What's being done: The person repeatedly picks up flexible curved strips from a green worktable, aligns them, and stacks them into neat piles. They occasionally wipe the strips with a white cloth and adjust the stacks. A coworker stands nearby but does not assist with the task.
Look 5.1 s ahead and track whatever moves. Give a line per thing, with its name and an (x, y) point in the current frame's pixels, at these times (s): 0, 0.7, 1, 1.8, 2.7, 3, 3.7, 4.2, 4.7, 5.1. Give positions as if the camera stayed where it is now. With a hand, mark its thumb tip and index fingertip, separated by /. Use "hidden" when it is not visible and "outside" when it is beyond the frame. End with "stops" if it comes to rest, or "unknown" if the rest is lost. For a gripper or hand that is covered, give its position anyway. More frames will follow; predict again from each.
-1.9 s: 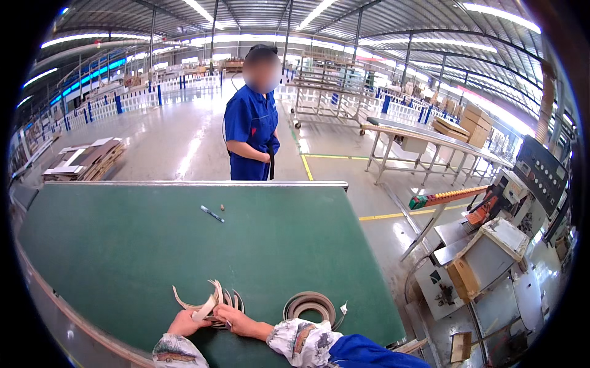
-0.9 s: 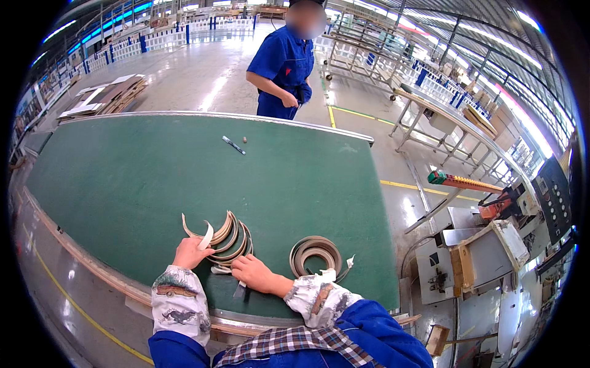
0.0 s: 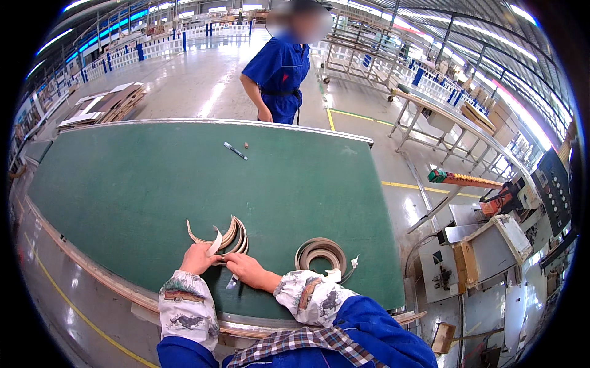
bundle of curved beige strips: (224, 242) (222, 241) (223, 236) (226, 237) (216, 236) (203, 238) (204, 245) (205, 245) (211, 243) (215, 242)
blade with white wrapped handle: (232, 282) (312, 289) (346, 289) (356, 285) (350, 287) stops
left hand: (220, 259)/(215, 249) (249, 267)/(244, 266) (239, 258)/(235, 257) (243, 255)/(222, 232) (235, 245)/(230, 226) (225, 240)/(210, 222) (181, 234)/(173, 231) (185, 234)/(168, 226) (211, 262)/(189, 247) (209, 264)/(194, 254)
right hand: (232, 270)/(231, 266) (294, 284)/(298, 286) (336, 280)/(341, 284) (344, 278)/(354, 282) stops

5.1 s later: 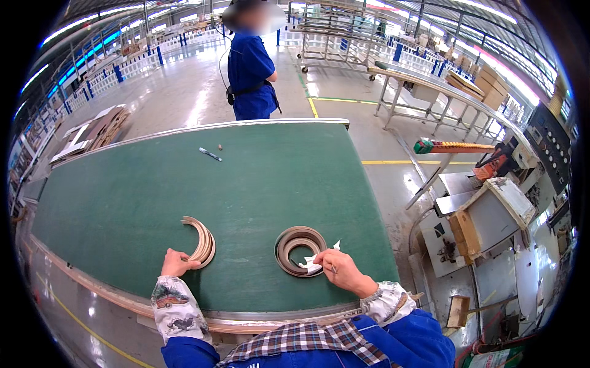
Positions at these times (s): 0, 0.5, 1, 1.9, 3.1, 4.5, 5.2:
bundle of curved beige strips: (202, 245) (201, 239) (187, 241) stops
dark brown strip coil: (301, 251) (301, 251) (301, 251) (279, 240) (287, 259) (290, 284) (295, 302)
white paper wrapper: (311, 265) (311, 265) (311, 265) (297, 247) (304, 267) (297, 272) (302, 291)
blade with white wrapped handle: (334, 270) (333, 269) (352, 235) (319, 248) (322, 256) (314, 263) (317, 277)
left hand: (199, 266)/(186, 259) (221, 258)/(200, 245) (206, 251)/(193, 234) (289, 267)/(289, 262) (310, 279)/(299, 269) (293, 280)/(294, 286) (298, 299)/(302, 301)
right hand: (324, 265)/(330, 267) (324, 265)/(329, 267) (355, 244)/(358, 238) (301, 256)/(313, 232) (307, 253)/(311, 259) (299, 285)/(307, 271) (303, 303)/(303, 285)

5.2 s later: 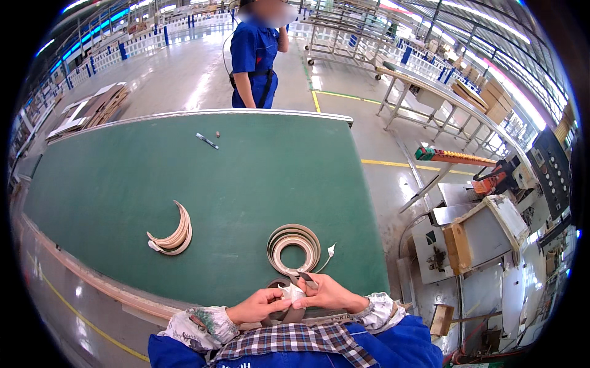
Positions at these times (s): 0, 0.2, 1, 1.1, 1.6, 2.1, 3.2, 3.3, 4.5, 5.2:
dark brown strip coil: (285, 304) (291, 304) (297, 304) (300, 301) (295, 276) (291, 268) (274, 272) (274, 272) (268, 281) (261, 290)
white paper wrapper: (292, 293) (293, 291) (312, 287) (315, 284) (320, 264) (311, 264) (288, 269) (290, 267) (269, 289) (268, 295)
blade with white wrapped handle: (309, 281) (308, 288) (335, 265) (337, 259) (342, 241) (338, 241) (311, 239) (314, 237) hidden (281, 294)
left hand: (288, 300)/(292, 303) (289, 302)/(289, 305) (292, 296)/(296, 300) (291, 291)/(296, 294) (273, 263)/(285, 266) (296, 278)/(281, 251) (277, 265)/(272, 253) (279, 268)/(273, 256) (263, 275)/(256, 268) (254, 276)/(247, 265)
right hand: (294, 306)/(294, 287) (288, 301)/(294, 276) (312, 279)/(321, 272) (314, 269)/(320, 266) (330, 250)/(332, 249) (320, 252)/(327, 251) (291, 255)/(302, 250) (293, 254)/(303, 250) (270, 303)/(271, 295) (268, 304)/(275, 302)

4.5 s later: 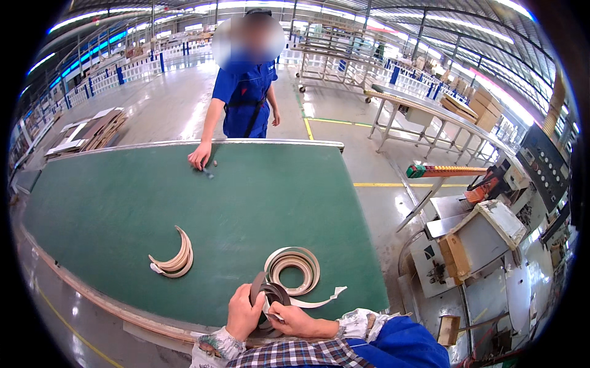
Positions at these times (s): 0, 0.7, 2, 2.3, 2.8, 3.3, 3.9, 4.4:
dark brown strip coil: (268, 300) (261, 309) (265, 308) (261, 313) (263, 316) (264, 316) (261, 319) (259, 317)
white paper wrapper: (269, 308) (269, 314) hidden (262, 310) (263, 315) (265, 315) (266, 320) (266, 309)
blade with white wrapped handle: hidden (282, 311) hidden hidden hidden hidden hidden (311, 249)
right hand: (271, 321)/(272, 314) (269, 322)/(275, 320) (256, 331)/(256, 321) (263, 334)/(263, 326) (269, 338)/(269, 333) (271, 339)/(278, 333) (305, 261)/(309, 257) (354, 205)/(377, 183)

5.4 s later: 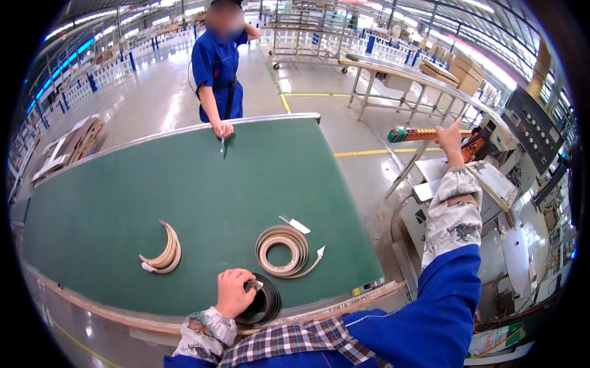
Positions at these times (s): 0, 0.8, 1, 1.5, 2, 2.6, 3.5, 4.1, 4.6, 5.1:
white paper wrapper: (254, 285) (245, 288) (246, 289) (247, 288) (255, 289) (258, 278) (263, 256) (300, 156) (313, 205) (310, 212)
left hand: (253, 287)/(253, 280) (254, 296)/(251, 275) (251, 293)/(245, 272) (257, 285)/(251, 280) (254, 286)/(257, 281) (245, 285)/(249, 278) (254, 252)/(262, 249) (257, 303)/(250, 289) (260, 327)/(252, 310) (262, 322)/(247, 317)
right hand: (436, 128)/(457, 121) (276, 268)/(271, 246) (254, 306)/(247, 282) (262, 296)/(249, 274) (261, 295)/(264, 282) (266, 277)/(265, 245) (269, 284)/(268, 265) (328, 185)/(326, 175) (318, 218)/(318, 214) (301, 224)/(308, 194)

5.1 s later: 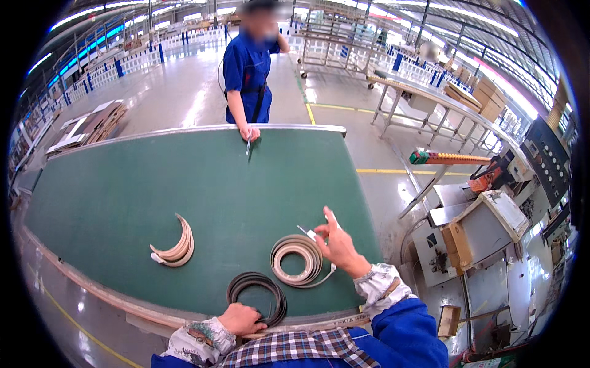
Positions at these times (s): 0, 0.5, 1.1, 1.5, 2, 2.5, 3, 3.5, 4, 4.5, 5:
dark brown strip coil: (257, 299) (221, 274) (219, 273) (238, 276) (229, 278) (234, 279) (240, 278) (245, 283) (246, 280) (251, 276) (246, 271)
blade with white wrapped handle: (308, 233) (308, 233) (308, 233) (308, 233) (308, 233) (308, 233) (308, 233) (308, 233) (317, 225) (310, 226) (300, 229)
left hand: (266, 327)/(251, 321) (243, 284)/(233, 282) (214, 285)/(213, 279) (261, 301)/(247, 284) (232, 299)/(223, 302) (251, 307)/(245, 298) (242, 252)/(236, 246) (253, 272)/(263, 270) (264, 277)/(271, 263) (276, 271)/(285, 263) (267, 262)/(268, 268)
right hand: (319, 237)/(330, 209) (300, 247)/(305, 221) (258, 293)/(250, 283) (286, 299)/(288, 291) (252, 290)/(242, 286) (272, 291)/(266, 286) (284, 301)/(274, 298) (313, 235)/(316, 226) (318, 232)/(324, 231) (293, 245)/(297, 247) (288, 232)/(298, 240)

